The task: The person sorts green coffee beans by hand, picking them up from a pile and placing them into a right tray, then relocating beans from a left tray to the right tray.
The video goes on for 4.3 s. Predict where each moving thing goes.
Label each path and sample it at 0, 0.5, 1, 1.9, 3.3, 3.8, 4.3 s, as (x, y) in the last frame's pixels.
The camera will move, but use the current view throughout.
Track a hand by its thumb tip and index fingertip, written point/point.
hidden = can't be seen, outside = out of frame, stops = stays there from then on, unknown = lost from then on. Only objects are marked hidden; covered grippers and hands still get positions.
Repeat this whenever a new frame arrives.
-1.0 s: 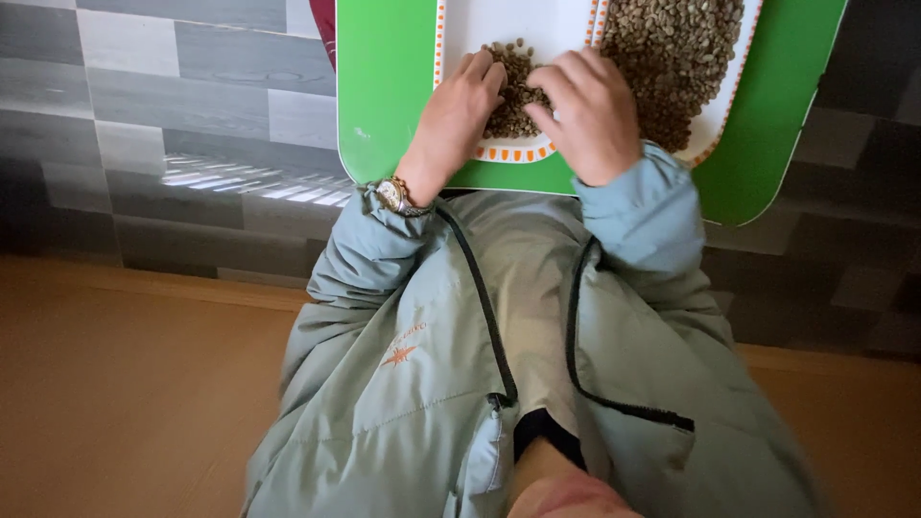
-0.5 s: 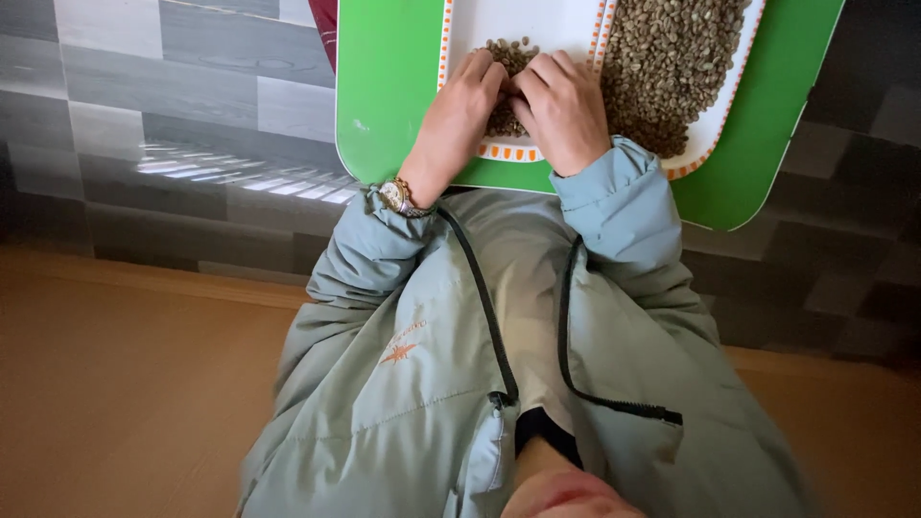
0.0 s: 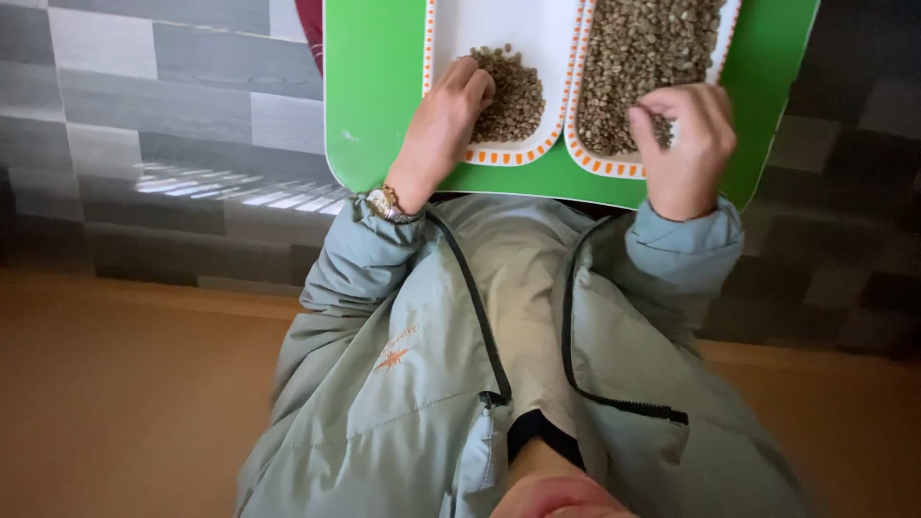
green coffee bean: (486, 95) (599, 103) hidden hidden hidden hidden hidden
green coffee bean: hidden hidden hidden hidden (493, 77) (490, 75) (628, 104)
left hand: (483, 96)/(484, 94) (568, 130)/(586, 106) (518, 99)/(527, 72) (484, 87)/(485, 71) (490, 87)/(495, 76) (490, 77)/(494, 68) (599, 123)/(627, 100)
right hand: (634, 107)/(645, 105) (643, 112)/(656, 110) (631, 113)/(642, 109) (609, 119)/(618, 114) (594, 128)/(602, 119) (591, 128)/(599, 121) (652, 106)/(657, 110)

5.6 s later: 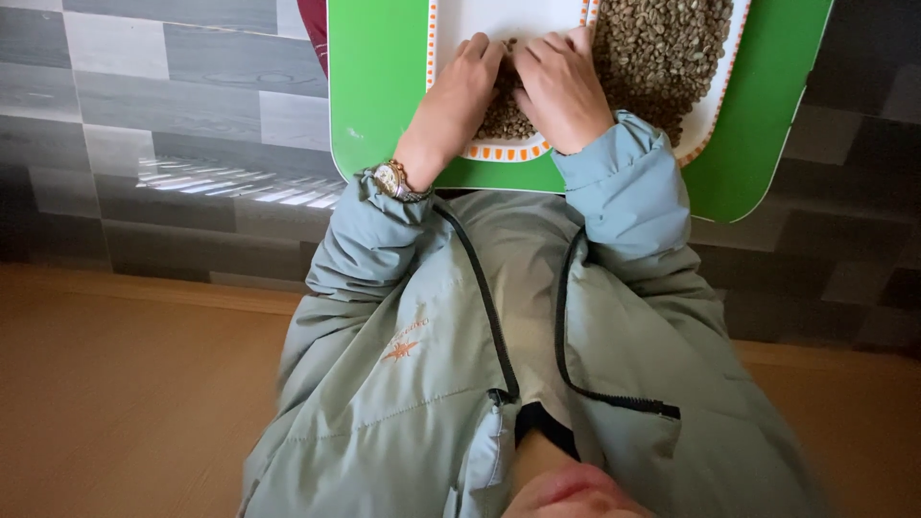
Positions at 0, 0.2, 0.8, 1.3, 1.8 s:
left hand: (490, 77)/(498, 54) (493, 97)/(508, 54) (502, 92)/(510, 54) stops

